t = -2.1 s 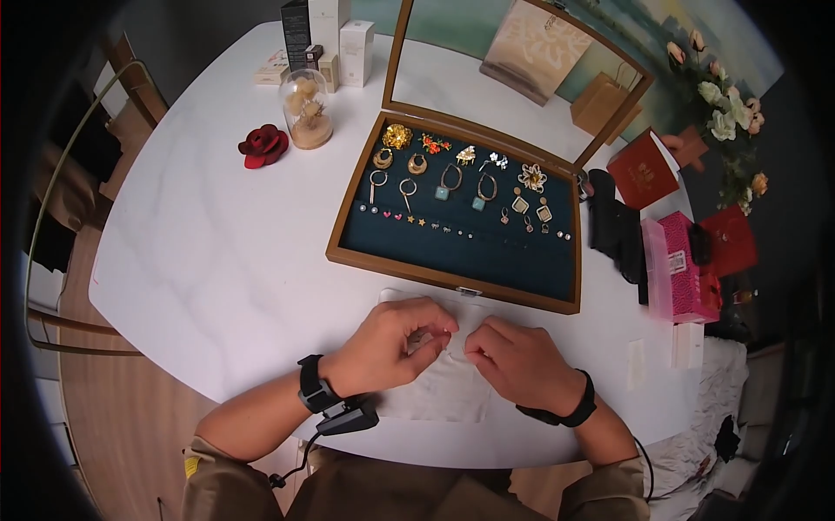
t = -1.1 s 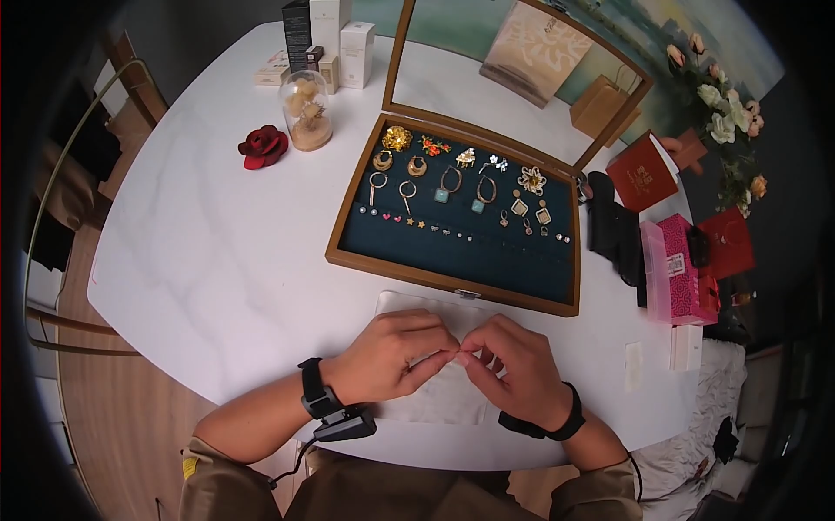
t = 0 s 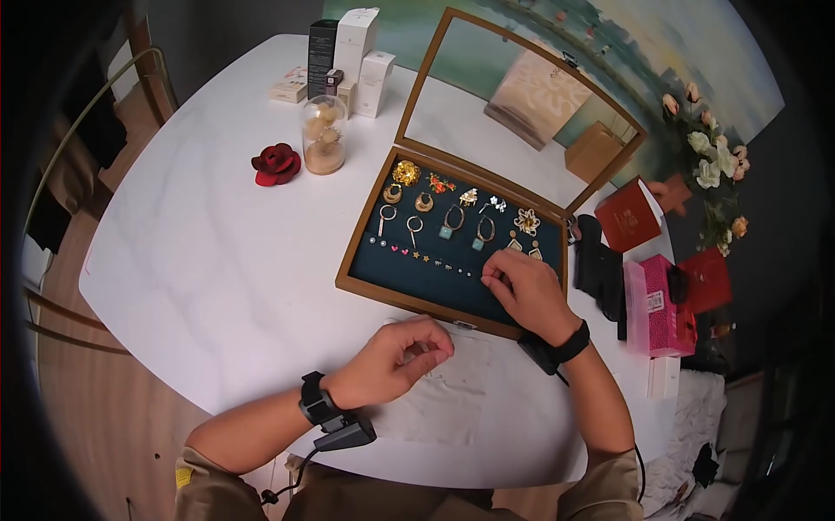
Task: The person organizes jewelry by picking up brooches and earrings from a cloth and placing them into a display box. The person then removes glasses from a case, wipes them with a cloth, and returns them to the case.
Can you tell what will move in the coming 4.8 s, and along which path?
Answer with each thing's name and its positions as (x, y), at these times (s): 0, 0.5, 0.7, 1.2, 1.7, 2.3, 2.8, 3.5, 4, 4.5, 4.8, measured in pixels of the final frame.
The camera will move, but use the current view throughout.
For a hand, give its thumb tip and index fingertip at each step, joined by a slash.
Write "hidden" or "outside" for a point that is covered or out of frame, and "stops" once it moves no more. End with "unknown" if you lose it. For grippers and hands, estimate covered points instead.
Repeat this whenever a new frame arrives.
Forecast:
small silver stud earring: hidden hidden hidden (410, 339) (411, 338) (421, 337) (438, 348) (446, 346) (498, 277) (490, 280) (488, 282)
left hand: (441, 354)/(447, 354) (426, 349)/(441, 346) (419, 341)/(430, 349) (363, 275)/(409, 310) (371, 276)/(440, 304) (397, 295)/(447, 308) (431, 335)/(435, 346) (438, 348)/(444, 353) (411, 353)/(430, 337) stops
right hand: (490, 279)/(494, 276) (489, 277)/(493, 273) (486, 280)/(490, 275) (436, 358)/(436, 346) (428, 353)/(426, 346) (439, 345)/(436, 335) (450, 349)/(453, 344) (458, 346)/(459, 341) (505, 275)/(508, 273) (496, 279)/(501, 278) (495, 283)/(498, 281)

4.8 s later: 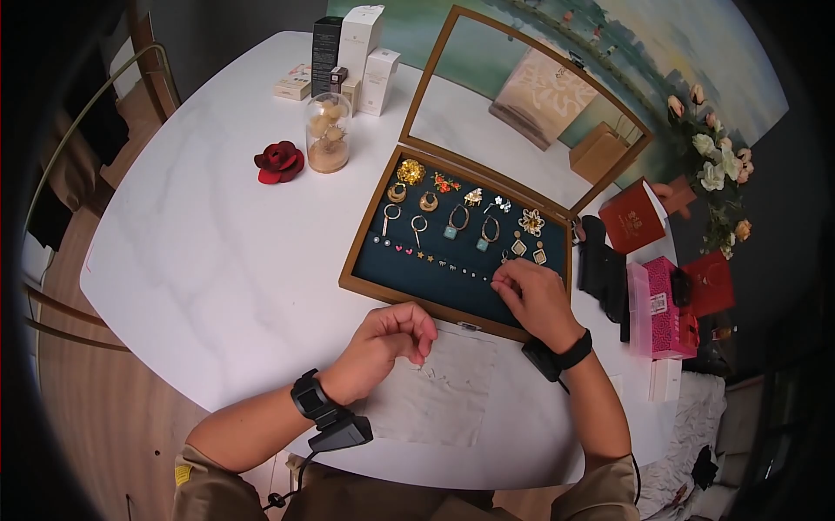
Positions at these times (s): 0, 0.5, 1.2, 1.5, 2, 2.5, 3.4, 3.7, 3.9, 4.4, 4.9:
tiny crystal stud earring: hidden (433, 373) (433, 373) (433, 373) (433, 373) (433, 373) (436, 377) (445, 372) (453, 375) (454, 372) (453, 379)
left hand: (412, 352)/(431, 339) (413, 343)/(431, 335) (397, 352)/(423, 356) (405, 344)/(423, 347) (393, 344)/(425, 340) (401, 348)/(431, 342) (430, 379)/(435, 371) (439, 374)/(443, 368) (449, 373)/(453, 373) (449, 367)/(452, 367) (447, 379)/(455, 373)
right hand: (500, 284)/(503, 281) (508, 294)/(501, 284) (484, 383)/(480, 372) (483, 377)/(478, 371) (482, 374)/(476, 368) (483, 376)/(479, 368) (483, 374)/(479, 366) (481, 373)/(477, 367) (480, 374)/(476, 367) (463, 377)/(463, 368) (459, 380)/(457, 377)

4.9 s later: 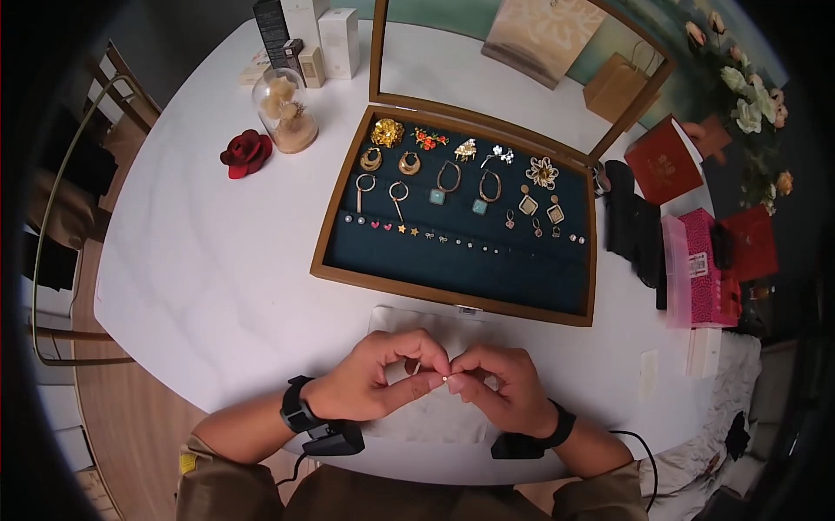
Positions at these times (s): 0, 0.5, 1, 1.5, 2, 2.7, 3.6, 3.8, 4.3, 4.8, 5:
tiny crystal stud earring: (445, 378) (450, 385) (447, 382) (499, 313) (510, 252) stops
left hand: (435, 381)/(443, 374) (441, 391)/(446, 384) (440, 390)/(444, 384) (430, 365)/(434, 357) (409, 340)/(420, 336) (378, 347)/(421, 333) (402, 366)/(402, 352) stops
right hand: (451, 380)/(449, 375) (448, 389)/(445, 383) (456, 390)/(449, 377) (506, 318)/(508, 312) (518, 252)/(523, 251) (518, 256)/(518, 254) (470, 387)/(468, 383) (468, 384)/(462, 380) (469, 374)/(467, 372) stops

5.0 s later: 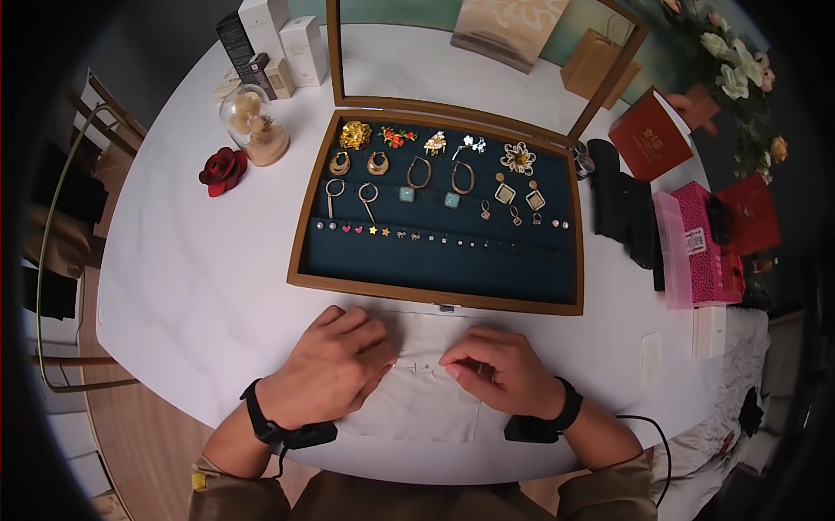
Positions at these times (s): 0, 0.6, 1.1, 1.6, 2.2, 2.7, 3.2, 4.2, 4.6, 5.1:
tiny dark stud earring: (427, 367) (420, 367) (426, 369) (429, 370) (428, 371) hidden hidden (420, 384) (465, 356) hidden
left hand: (383, 367)/(383, 359) (379, 367)/(385, 353) (380, 366)/(386, 352) (384, 368)/(386, 351) (383, 365)/(387, 349) (385, 365)/(388, 350) (386, 365)/(387, 352) (416, 391)/(422, 383) (392, 355)/(405, 354) (384, 351)/(389, 356)
right hand: (454, 370)/(451, 365) (440, 375)/(432, 372) (437, 373)/(439, 371) (439, 371)/(443, 371) (442, 370)/(445, 369) (442, 373)/(445, 372) (441, 371)/(446, 369) (430, 388)/(429, 386) (477, 364)/(477, 359) (440, 382)/(452, 374)

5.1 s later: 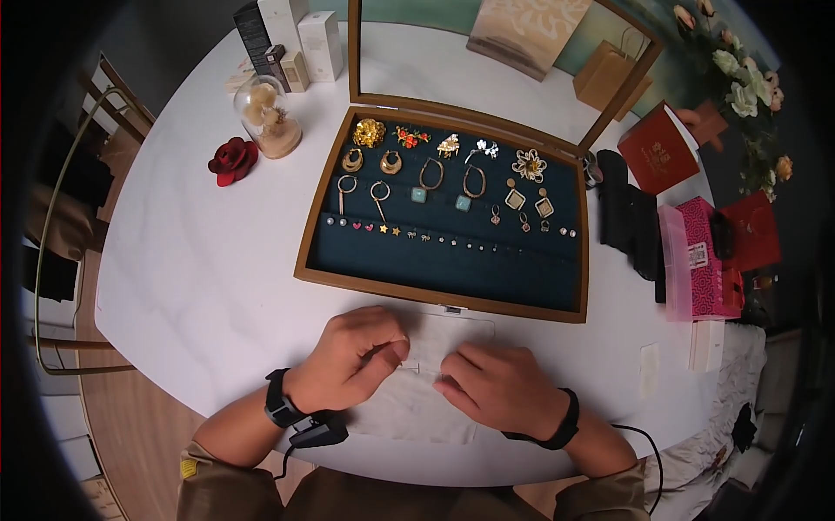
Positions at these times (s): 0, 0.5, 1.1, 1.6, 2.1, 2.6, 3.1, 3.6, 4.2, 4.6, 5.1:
left hand: (390, 349)/(394, 355) (384, 363)/(381, 358) (380, 381)/(388, 360) (394, 360)/(391, 349) (375, 363)/(387, 349) (375, 360)/(387, 351) (382, 361)/(382, 350) (380, 365)/(381, 356) (384, 362)/(383, 353) (383, 361)/(387, 344) (395, 354)/(399, 340)
right hand: (444, 383)/(456, 376) (459, 377)/(463, 377) (448, 378)/(458, 380) (459, 382)/(462, 382) (465, 379)/(460, 366) (483, 371)/(475, 360) (481, 372)/(471, 362) (473, 375)/(470, 367) (469, 375)/(469, 368) stops

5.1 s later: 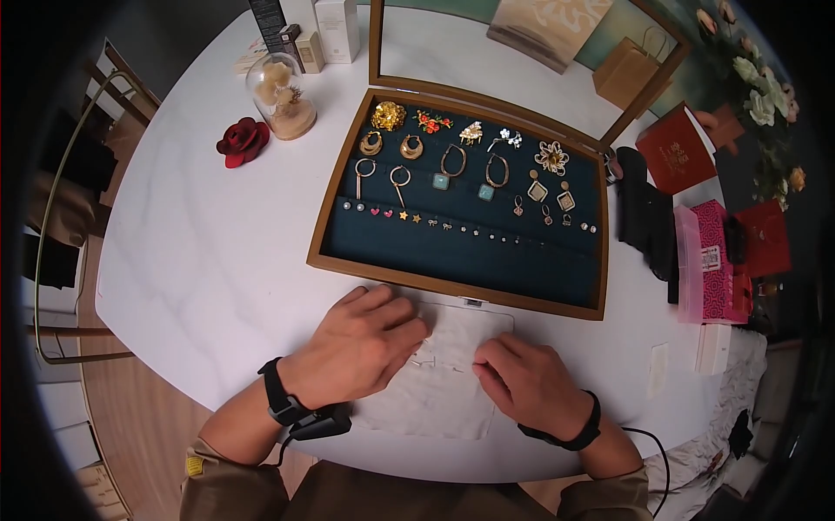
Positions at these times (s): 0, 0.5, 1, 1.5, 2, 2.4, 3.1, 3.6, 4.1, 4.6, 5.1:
tiny dark stud earring: (475, 365) (477, 365) (481, 371) (467, 382) (449, 379) (432, 370) (425, 350) (426, 347) (425, 357) (416, 350) (422, 348)
left hand: (411, 347)/(416, 333) (410, 343)/(408, 334) (409, 351)/(408, 347) (429, 376)/(431, 363) (431, 387)/(434, 384) (417, 375)/(420, 376) (410, 355)/(412, 358) (411, 352)/(414, 353) (413, 359)/(414, 359) (403, 358)/(402, 357) (406, 357)/(404, 356)
right hand: (481, 370)/(488, 365) (484, 369)/(489, 365) (485, 376)/(490, 373) (476, 387)/(472, 381) (467, 388)/(456, 381) (465, 377)/(466, 370) (467, 373)/(471, 371) (471, 368)/(473, 364) (435, 348)/(438, 339) (423, 349)/(432, 339) (443, 348)/(452, 343)

